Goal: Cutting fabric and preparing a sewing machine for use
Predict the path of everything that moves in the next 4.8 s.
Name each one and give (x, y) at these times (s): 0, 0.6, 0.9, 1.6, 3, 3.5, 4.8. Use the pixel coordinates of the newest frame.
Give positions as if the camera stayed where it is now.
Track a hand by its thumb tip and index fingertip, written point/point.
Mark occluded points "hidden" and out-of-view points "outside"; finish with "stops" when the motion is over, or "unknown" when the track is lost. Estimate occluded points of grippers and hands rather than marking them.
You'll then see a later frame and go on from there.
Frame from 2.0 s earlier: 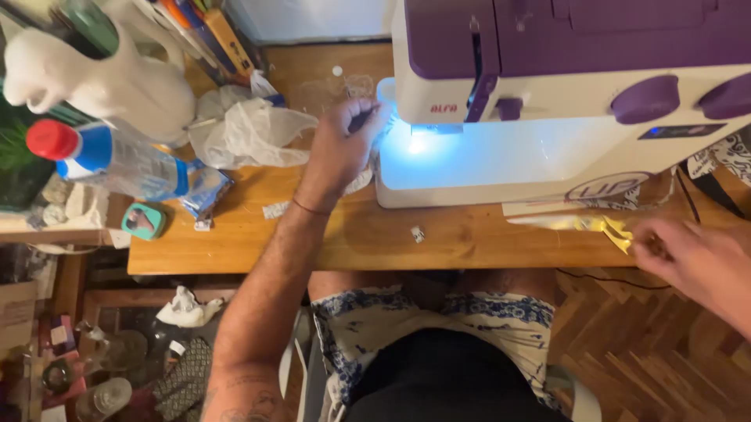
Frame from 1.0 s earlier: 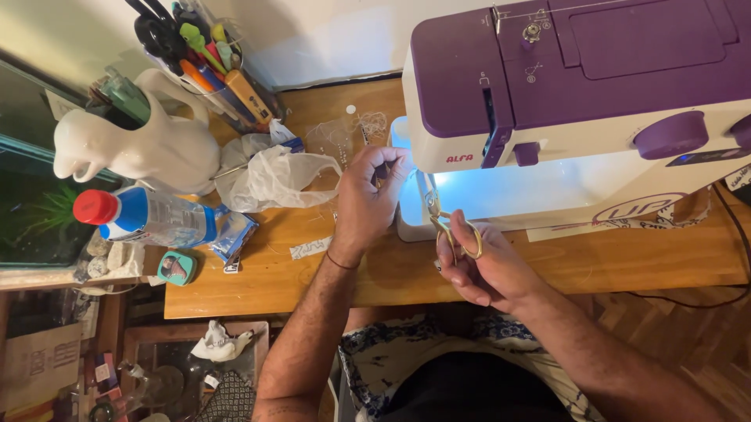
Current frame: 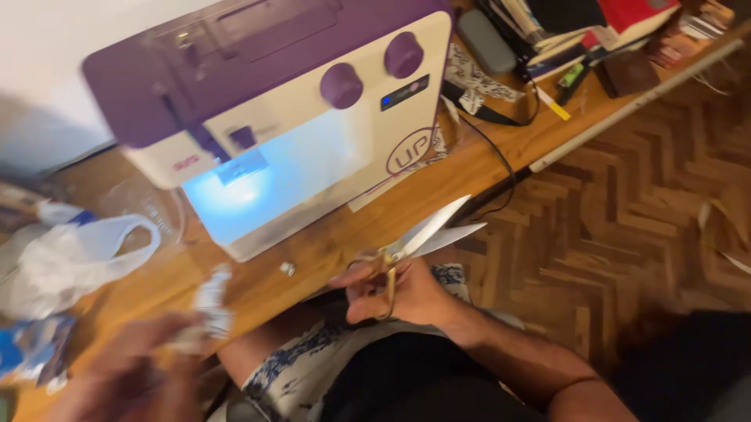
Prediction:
gold-handled scissors: (393, 254) (473, 348) outside outside (474, 369) (474, 377) outside
long patterned fabric strip: (212, 305) (377, 396) (399, 413) (400, 420) (363, 367) (388, 360) (346, 292)
left hand: (185, 330)/(198, 315) outside outside/(373, 413) (409, 416)/(382, 402) (345, 408)/(323, 387) (321, 413)/(309, 402) (185, 385)/(179, 374)
right hand: (350, 317)/(335, 281) (403, 387)/(395, 382) (399, 366)/(402, 352) (411, 391)/(412, 376) (423, 353)/(422, 339) (450, 316)/(451, 316) (479, 223)/(484, 224)

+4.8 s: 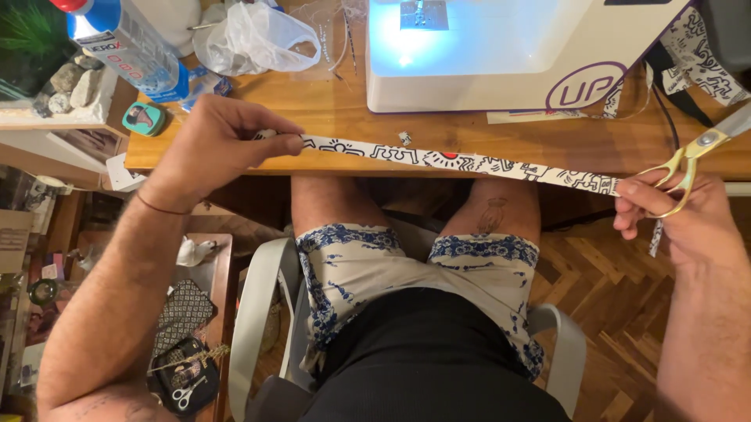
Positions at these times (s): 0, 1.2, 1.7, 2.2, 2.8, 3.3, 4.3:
gold-handled scissors: (705, 142) (582, 34) outside (598, 89) (596, 106) stops
long patterned fabric strip: (458, 162) (411, 140) (437, 155) (425, 148) (384, 148) (334, 125) (361, 164)
small patterned fabric scrap: (406, 138) (406, 138) (406, 138) (406, 138) (363, 103) (323, 70) (312, 63)
left hand: (303, 142)/(302, 133) (435, 168)/(428, 138) (439, 176)/(435, 140) (416, 167)/(417, 146) (407, 148)/(400, 118) (359, 123)/(318, 76) (355, 154)/(364, 145)
right hand: (617, 183)/(622, 187) (544, 165)/(547, 173) (633, 178)/(642, 168) (644, 196)/(666, 182) (658, 172)/(657, 150) unknown

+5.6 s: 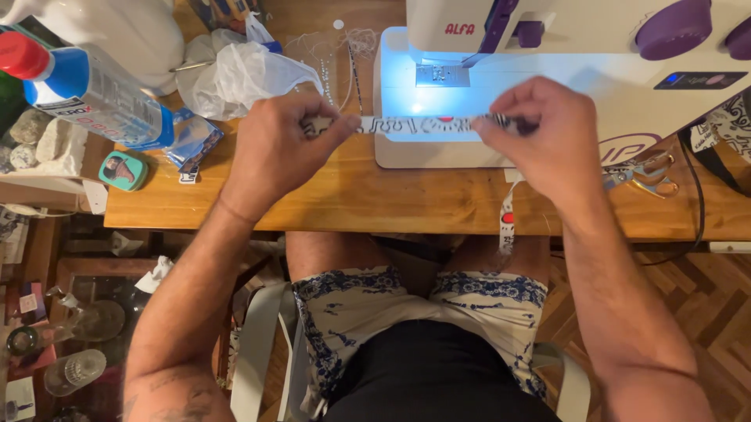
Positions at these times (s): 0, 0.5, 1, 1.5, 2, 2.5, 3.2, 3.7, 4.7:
long patterned fabric strip: (434, 124) (439, 99) (443, 86) (441, 90) (453, 90) (463, 75) (462, 80) (473, 82) (487, 85)
left hand: (355, 122)/(334, 133) (455, 153)/(434, 113) (476, 172)/(440, 90) (479, 173)/(440, 86) (484, 172)/(443, 84) stops
right hand: (475, 131)/(491, 114) (448, 100)/(470, 92) (467, 95)/(457, 90) (467, 104)/(468, 100) (485, 91)/(488, 83) (516, 80)/(510, 74) (507, 89)/(514, 87) (482, 115)/(486, 111) (489, 90)/(497, 73)

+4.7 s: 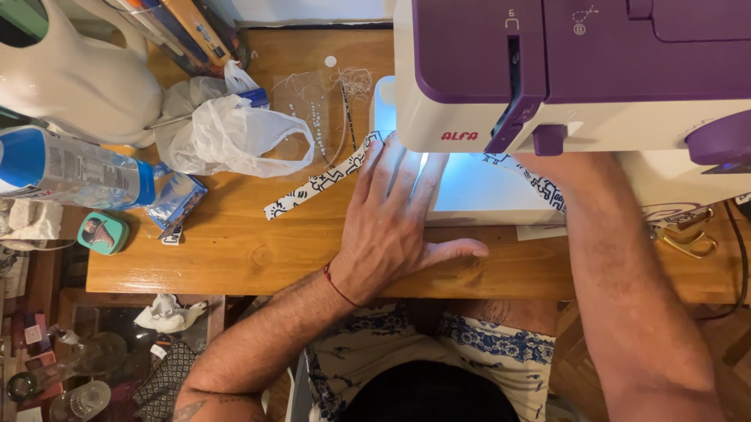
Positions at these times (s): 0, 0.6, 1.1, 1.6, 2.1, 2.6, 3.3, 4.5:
long patterned fabric strip: (493, 158) (345, 170) (344, 171) (340, 172) (341, 169) (341, 170) (339, 171) (331, 177)
left hand: (492, 259)/(440, 149) (485, 265)/(432, 148) (489, 262)/(448, 153) (528, 264)/(467, 149) (518, 250)/(468, 149) stops
right hand: (496, 151)/(505, 130) (479, 167)/(479, 164) (480, 171)/(485, 170) (501, 172)/(503, 175) (528, 189)/(567, 135) (543, 194)/(551, 140) (548, 198)/(551, 140) (562, 200)/(553, 141)

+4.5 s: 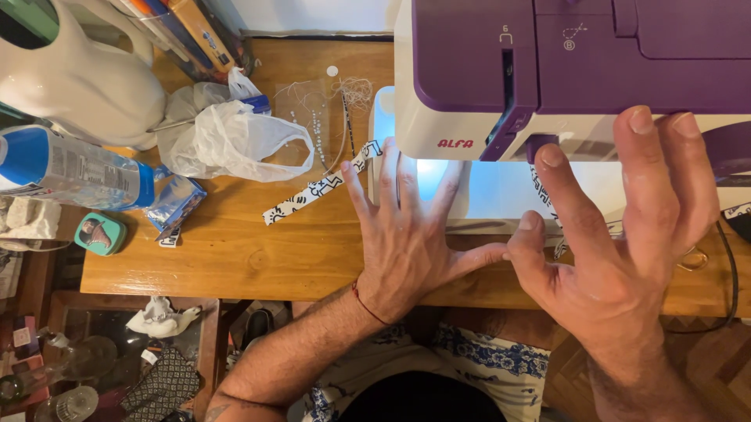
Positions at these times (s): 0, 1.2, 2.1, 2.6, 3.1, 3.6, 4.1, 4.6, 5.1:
left hand: (515, 260)/(463, 154) (517, 249)/(462, 155) (520, 243)/(466, 150) (523, 240)/(466, 150) (523, 241)/(466, 154) (526, 244)/(467, 146) (524, 232)/(466, 158) stops
right hand: (552, 208)/(543, 151) (549, 207)/(548, 150) (542, 208)/(550, 151) (549, 208)/(544, 150) (570, 210)/(535, 152) (569, 207)/(535, 151) (550, 207)/(546, 150) (543, 209)/(545, 151) (536, 216)/(550, 167)

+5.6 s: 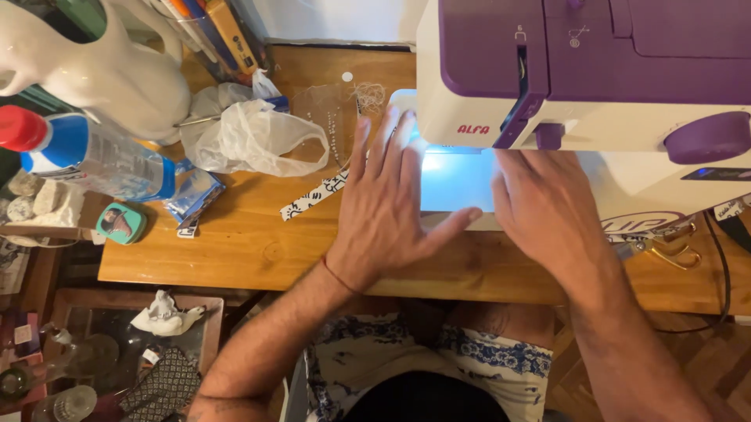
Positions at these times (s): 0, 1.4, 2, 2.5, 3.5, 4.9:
gold-handled scissors: (644, 245) (644, 245) (644, 245) (644, 245) (629, 277) (455, 318)
long patterned fabric strip: (325, 190) (330, 187) (401, 126) (373, 133) (404, 148) (400, 149)
left hand: (478, 214)/(422, 153) (490, 220)/(404, 105) (413, 139)/(400, 84) (402, 97)/(416, 64) (403, 88)/(413, 94) (416, 135)/(415, 81)
right hand: (502, 172)/(498, 161) (515, 164)/(511, 167) (526, 285)/(519, 240) (691, 292)/(678, 257) (659, 321)/(663, 295) (472, 350)/(460, 372)

